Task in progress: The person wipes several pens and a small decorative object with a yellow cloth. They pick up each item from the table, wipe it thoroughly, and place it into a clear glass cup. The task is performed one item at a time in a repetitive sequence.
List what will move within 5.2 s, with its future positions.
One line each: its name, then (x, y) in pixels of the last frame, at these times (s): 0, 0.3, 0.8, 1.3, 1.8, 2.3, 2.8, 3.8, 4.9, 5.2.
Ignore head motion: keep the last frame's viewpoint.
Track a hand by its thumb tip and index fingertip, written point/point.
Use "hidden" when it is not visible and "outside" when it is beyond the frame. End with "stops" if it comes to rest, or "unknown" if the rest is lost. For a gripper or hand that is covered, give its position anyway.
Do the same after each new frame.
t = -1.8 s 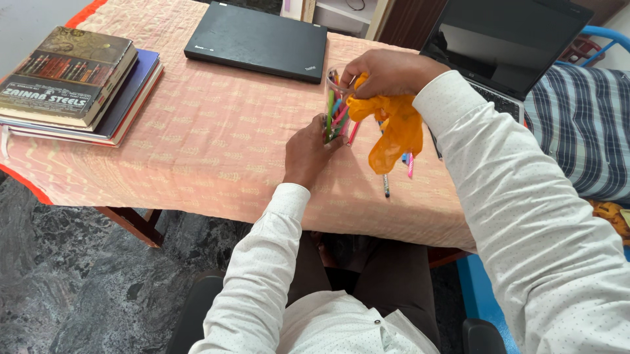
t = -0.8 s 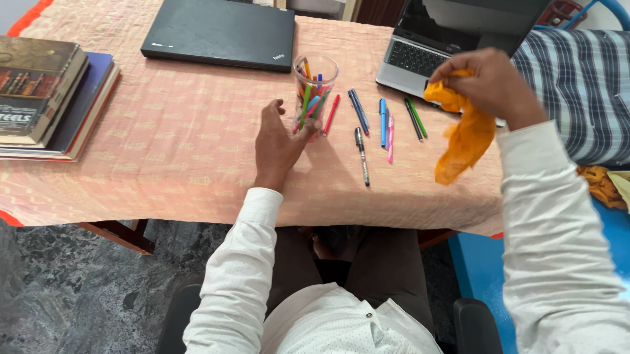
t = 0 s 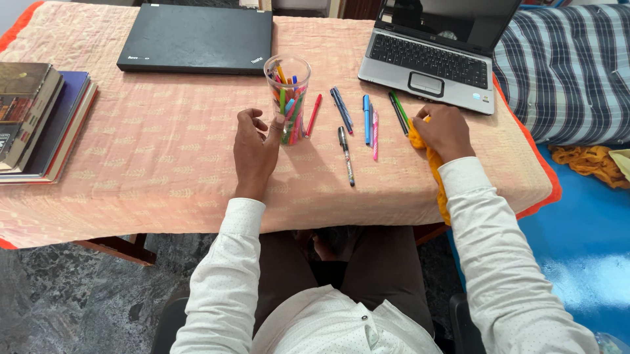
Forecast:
yellow cloth: (431, 159) (430, 159) (416, 155) (403, 210) (398, 222) (371, 218) (382, 216) (375, 218) (383, 229) (376, 241)
thin black pen: (398, 114) (398, 114) (392, 111) (363, 139) (347, 202) (353, 205) (360, 208) (366, 177) stops
left hand: (283, 116)/(260, 116) (280, 115)/(260, 116) (278, 115)/(261, 119) (338, 163)/(332, 146) (348, 201)/(357, 188) (360, 219)/(365, 206) (359, 213)/(371, 209) (366, 175)/(378, 171) (356, 157)/(369, 169) (360, 164)/(369, 177)
right hand: (414, 119)/(420, 118) (411, 127)/(414, 124) (402, 131)/(411, 127) (385, 175)/(383, 175) (418, 179)/(411, 175) (378, 206)/(366, 194) (394, 190)/(389, 179) (367, 196)/(364, 192) (373, 203)/(366, 200) (378, 207)/(366, 207)

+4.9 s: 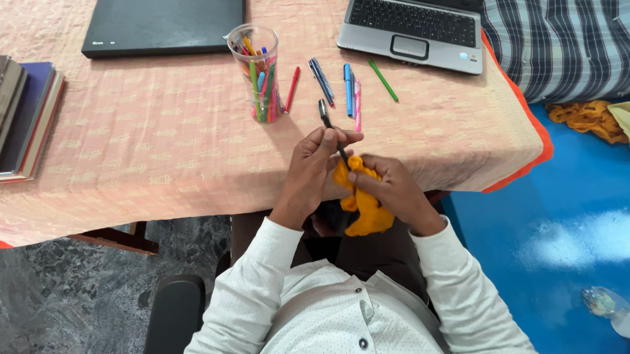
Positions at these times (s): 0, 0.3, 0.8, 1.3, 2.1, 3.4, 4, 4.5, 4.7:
yellow cloth: (364, 202) (358, 215) (358, 226) (361, 188) (327, 57) (316, 103) (429, 113) (381, 134) (356, 128)
thin black pen: (342, 153) (342, 154) (319, 151) (339, 164) (266, 11) (256, 81) hidden hidden hidden
left hand: (330, 130)/(346, 141) (333, 136)/(344, 149) (296, 128)/(310, 136) (334, 159)/(341, 173) (232, 120)/(244, 120) (237, 124)/(245, 123) (241, 124)/(248, 124) (246, 124)/(253, 124) (247, 125)/(254, 125)
right hand: (351, 176)/(346, 174) (357, 180)/(346, 182) (350, 204)/(343, 207) (341, 156)/(341, 153) outside (254, 45)/(250, 39) (377, 63)/(377, 54) (343, 100)/(345, 93) (319, 100)/(319, 90)

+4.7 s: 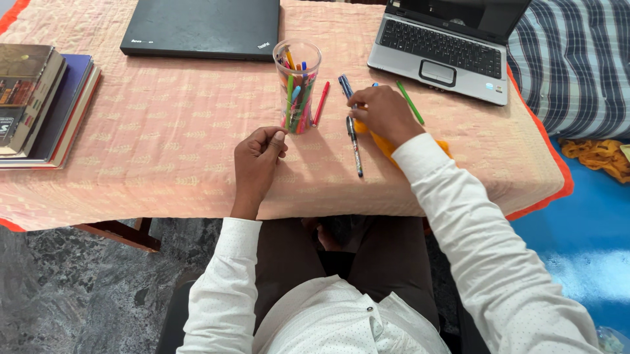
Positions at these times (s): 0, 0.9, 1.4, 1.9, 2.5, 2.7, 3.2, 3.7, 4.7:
yellow cloth: (384, 145) (375, 136) (392, 194) (416, 185) (383, 198) (375, 180) (412, 204) (384, 197) (401, 191)
red pen: (321, 103) (349, 72) (369, 158) (367, 169) (368, 178) (374, 170) (361, 186) (364, 186) (371, 187)
left hand: (281, 133)/(287, 133) (283, 134)/(287, 134) (373, 164)/(379, 155) (371, 168)/(377, 171) (370, 185)/(374, 182) (369, 188)/(374, 184) (360, 187)/(368, 164) (368, 192)/(379, 174) (369, 192)/(378, 174)
right hand: (350, 114)/(351, 104) (346, 92)/(349, 86) (372, 170)/(378, 166) (427, 146)/(422, 148) (386, 185)/(397, 159) (378, 190)/(379, 166) (423, 179)/(422, 170) (383, 197)/(380, 185) (407, 172)/(403, 159)

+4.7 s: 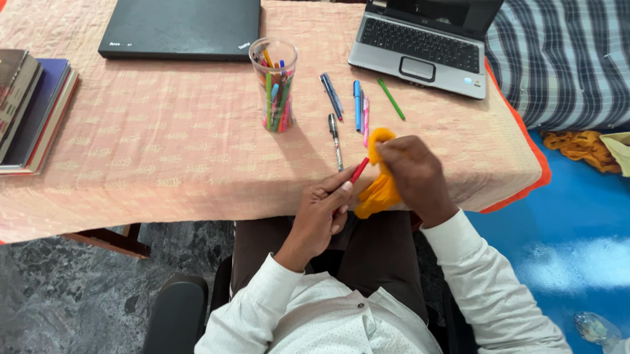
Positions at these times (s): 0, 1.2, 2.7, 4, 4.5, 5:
yellow cloth: (379, 182) (356, 198) (350, 218) (343, 184) (334, 102) (318, 83)
red pen: (351, 180) (355, 172) (335, 172) (331, 145) (307, 49) (287, 46)
left hand: (348, 185)/(358, 167) (348, 180)/(346, 151) (337, 162)/(346, 161) (317, 156)/(322, 142) (255, 119)/(250, 105) (248, 130)/(248, 118)
right hand: (385, 164)/(380, 150) (359, 184)/(350, 171) (342, 199)/(340, 195) (331, 143)/(326, 139) (316, 26)/(316, 21) (280, 11)/outside

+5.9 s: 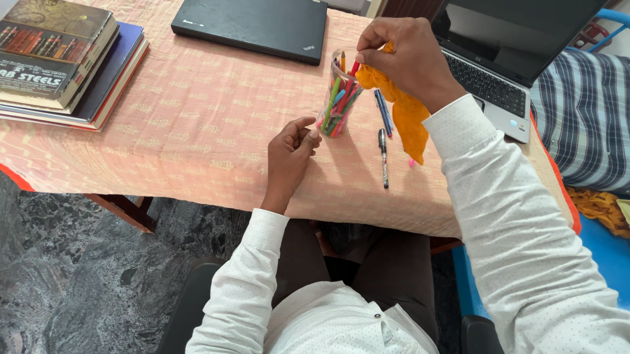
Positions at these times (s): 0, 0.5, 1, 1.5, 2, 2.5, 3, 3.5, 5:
yellow cloth: (404, 110) (392, 112) (395, 111) (386, 103) (498, 160) (453, 166) (484, 151) (450, 172) (430, 197)
red pen: (348, 87) (342, 98) stops
left hand: (315, 131)/(315, 119) (314, 132)/(314, 119) (315, 133)/(315, 120) (315, 132)/(315, 121) (316, 133)/(316, 121) (322, 133)/(322, 122) (397, 177)/(403, 152) (435, 178)/(436, 168) (412, 211)/(417, 209)
right hand: (359, 55)/(365, 48) (350, 68)/(354, 60) (358, 71)/(352, 65) (358, 59)/(349, 53) (465, 102)/(470, 95) (439, 155)/(447, 137) (492, 145)/(493, 128) (447, 174)/(455, 166) (427, 199)/(427, 182)

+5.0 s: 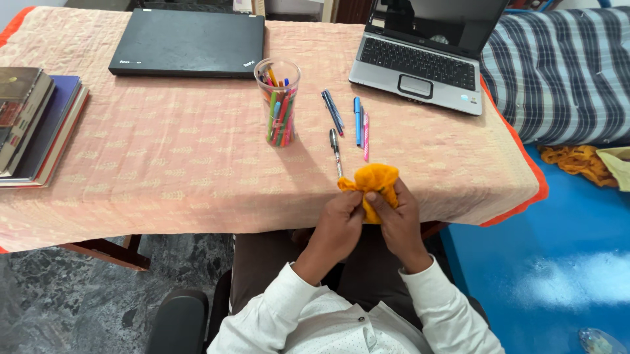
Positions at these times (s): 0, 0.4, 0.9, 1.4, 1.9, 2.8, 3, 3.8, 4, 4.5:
yellow cloth: (374, 189) (443, 162) (367, 204) (360, 215) (346, 241) (356, 82) (327, 23) (296, 58) (294, 59) (289, 76)
dark green pen: hidden (359, 205) (351, 190) (344, 193) (294, 182) (331, 72) (303, 25) (288, 73) (287, 76) (285, 95)
left hand: (363, 205)/(368, 202) (360, 202)/(368, 203) (353, 201)/(360, 202) (346, 191)/(344, 207) (284, 167)/(299, 175) (249, 130)/(256, 126) (247, 131)/(250, 128) (252, 135)/(256, 132) stops
right hand: (371, 191)/(370, 175) (446, 159)/(446, 146) (358, 205)/(353, 196) (354, 222)/(353, 211) (347, 238)/(343, 235) (350, 48)/(347, 46) outside (269, 45)/(275, 35) (272, 48)/(278, 38) (272, 73)/(275, 67)

